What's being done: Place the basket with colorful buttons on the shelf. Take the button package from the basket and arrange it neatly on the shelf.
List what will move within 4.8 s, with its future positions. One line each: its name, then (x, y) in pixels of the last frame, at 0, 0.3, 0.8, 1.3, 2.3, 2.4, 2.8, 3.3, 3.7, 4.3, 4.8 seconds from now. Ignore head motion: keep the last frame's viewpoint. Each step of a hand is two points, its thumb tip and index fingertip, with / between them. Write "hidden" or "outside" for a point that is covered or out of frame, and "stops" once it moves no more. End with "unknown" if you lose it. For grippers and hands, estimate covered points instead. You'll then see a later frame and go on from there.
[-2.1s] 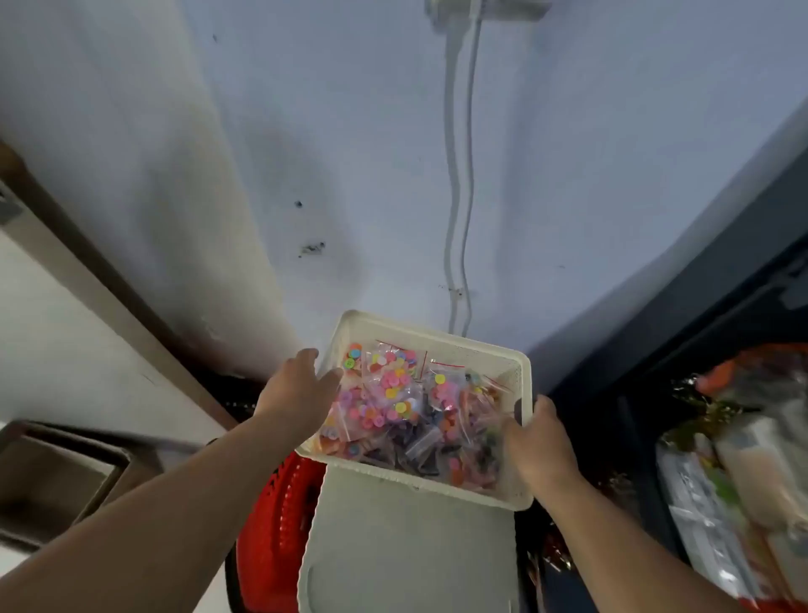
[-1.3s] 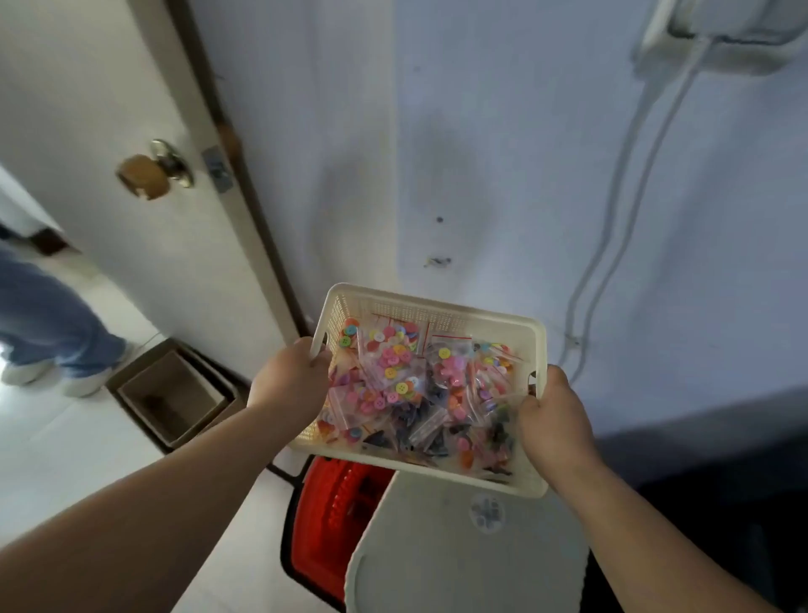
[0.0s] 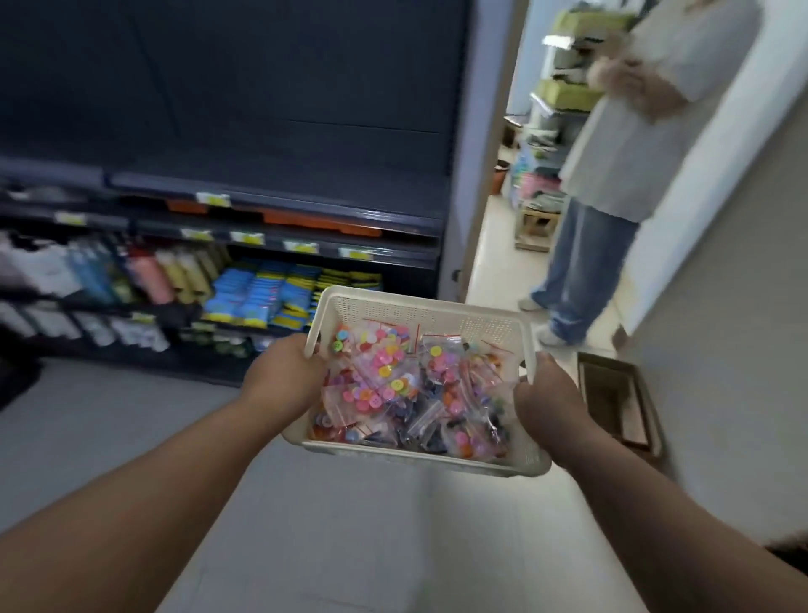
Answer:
cream plastic basket of button bags: (419, 383) (277, 333) (162, 221) (74, 169) outside outside outside outside outside stops
left hand: (316, 351)/(322, 359) (160, 322)/(173, 328) (46, 218)/(57, 226) outside outside outside outside outside outside outside outside
right hand: (521, 384)/(515, 371) (377, 309)/(366, 305) (248, 197)/(235, 199) (159, 149)/(149, 148) (46, 103)/(38, 103) (39, 99)/(32, 99) (20, 108)/(21, 105) outside/(2, 107) (1, 113)/(7, 114) outside outside

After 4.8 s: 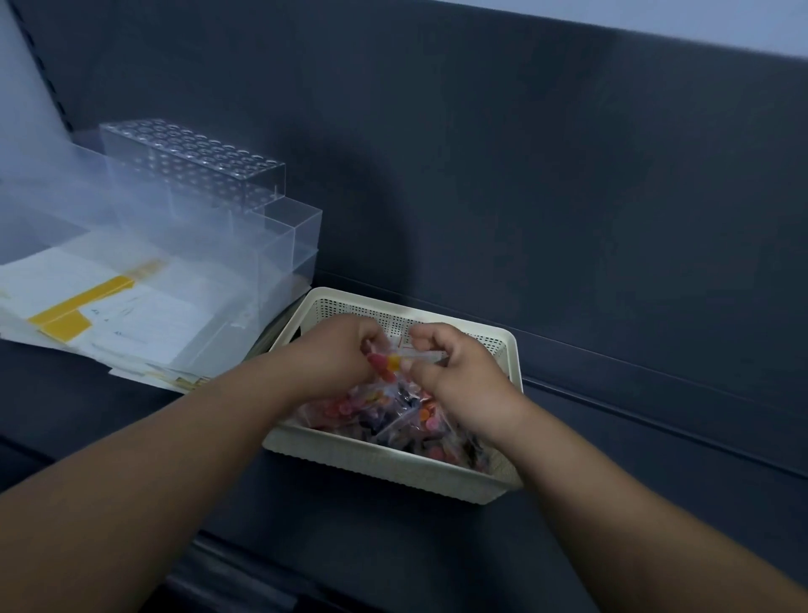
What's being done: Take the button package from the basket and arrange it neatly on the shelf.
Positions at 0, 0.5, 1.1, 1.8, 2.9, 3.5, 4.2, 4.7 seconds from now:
small bag of blue, orange and yellow buttons: hidden hidden (443, 331) (592, 438) (587, 426) (589, 423) stops
small bag of pink and yellow buttons: (414, 358) (433, 339) (546, 348) (642, 456) (639, 447) stops
left hand: (386, 375)/(392, 360) (380, 414)/(375, 391) (439, 323)/(444, 323) (629, 471)/(619, 440) (647, 497)/(614, 429) (611, 412)/(590, 355) (357, 386)/(362, 369) (364, 340)/(374, 341)
right hand: (399, 360)/(400, 330) (436, 361)/(445, 352) (555, 344)/(564, 357) (694, 480)/(699, 450) (674, 496)/(636, 433) (615, 431)/(593, 378) (417, 390)/(407, 365) (426, 365)/(429, 370)

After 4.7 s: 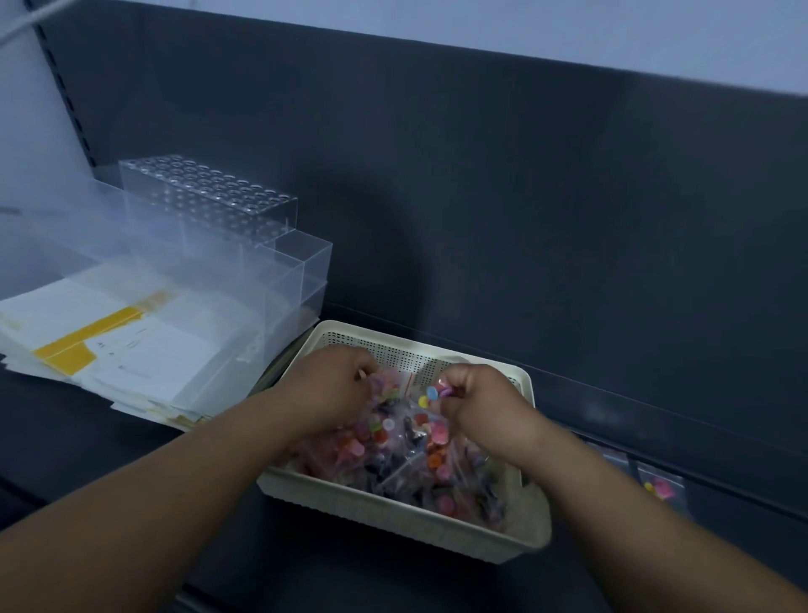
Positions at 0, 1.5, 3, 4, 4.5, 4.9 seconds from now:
small bag of purple, pink and blue buttons: (433, 393) (758, 544) (736, 531) stops
small bag of pastel pink, green and yellow buttons: hidden (700, 477) (759, 495) outside outside outside
small bag of white, yellow and orange buttons: hidden (690, 497) (744, 519) (776, 535) (796, 566) outside
left hand: (372, 377)/(382, 378) (674, 464)/(706, 480) (735, 476)/(764, 495) (763, 502)/(785, 514) outside/(807, 527) outside
right hand: (435, 404)/(439, 411) (782, 587)/(747, 526) outside/(800, 513) outside outside outside

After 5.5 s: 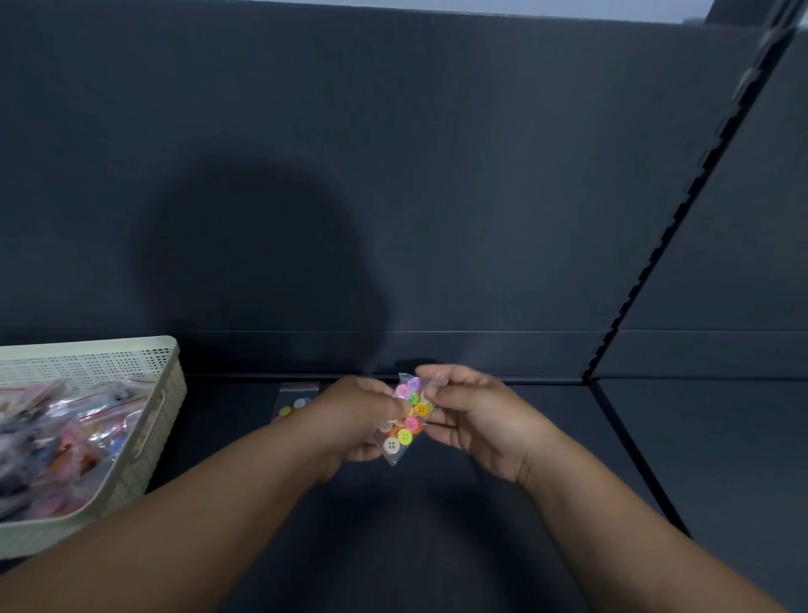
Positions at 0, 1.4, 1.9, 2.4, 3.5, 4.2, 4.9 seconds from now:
small bag of pastel pink, green and yellow buttons: (414, 394) (433, 432) (428, 413) (426, 410) (441, 408) stops
small bag of white, yellow and orange buttons: (400, 435) (362, 422) (360, 418) (378, 408) (516, 424) (497, 408) hidden
left hand: (410, 408)/(412, 405) (361, 398)/(369, 398) (357, 390)/(365, 393) (360, 396)/(372, 389) (463, 442)/(458, 397) (467, 450)/(457, 395) (446, 421)/(440, 363)
right hand: (421, 388)/(411, 376) (458, 441)/(432, 425) (426, 452)/(421, 400) (421, 439)/(421, 391) (520, 404)/(508, 373) (486, 447)/(472, 396) (467, 416)/(454, 370)

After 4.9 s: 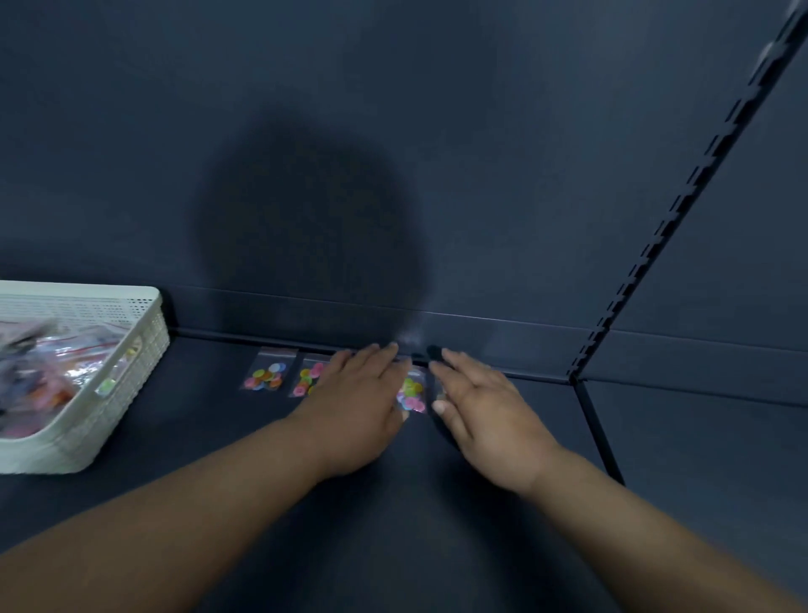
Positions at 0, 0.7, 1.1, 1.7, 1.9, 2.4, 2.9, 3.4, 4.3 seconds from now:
small bag of red and pink buttons: hidden hidden hidden hidden hidden outside (69, 316) (330, 392) (498, 410)
small bag of green, red and blue buttons: hidden hidden hidden hidden outside outside (78, 296) (433, 416) (542, 415)
small bag of pink buttons: hidden hidden hidden hidden hidden hidden (48, 343) (326, 435) hidden
left hand: (410, 400)/(414, 343) outside outside outside outside outside (95, 286)/(86, 277) (336, 407)/(347, 374) (493, 442)/(500, 394)
right hand: (431, 397)/(427, 351) (18, 349)/(27, 301) (23, 362)/(17, 337) (16, 333)/outside (13, 336)/outside outside (122, 303)/(135, 286) (444, 414)/(448, 396) (551, 401)/(536, 383)

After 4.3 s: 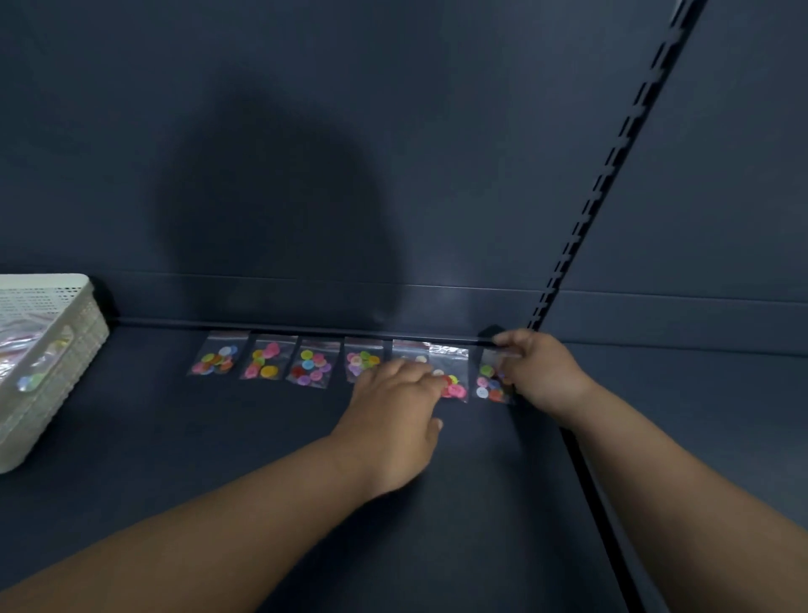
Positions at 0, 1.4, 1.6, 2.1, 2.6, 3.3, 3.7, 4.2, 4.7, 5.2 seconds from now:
small bag of pink buttons: hidden hidden (387, 463) (375, 447) (347, 447) (190, 439) (176, 430) (169, 417) (179, 414) (131, 385)
left hand: (445, 405)/(452, 358) (443, 420)/(444, 355) (402, 452)/(410, 424) (381, 455)/(397, 397) (349, 457)/(373, 415) (163, 471)/(206, 417) (171, 462)/(201, 392) (173, 403)/(171, 409) (158, 460)/(187, 432) (147, 450)/(141, 421)
right hand: (505, 363)/(492, 347) (492, 397)/(482, 363) (466, 395)/(452, 360) (481, 400)/(486, 364) (430, 394)/(435, 356) (215, 451)/(193, 415) (185, 442)/(177, 393) (195, 396)/(185, 412) (209, 432)/(198, 418) (192, 397)/(185, 361)

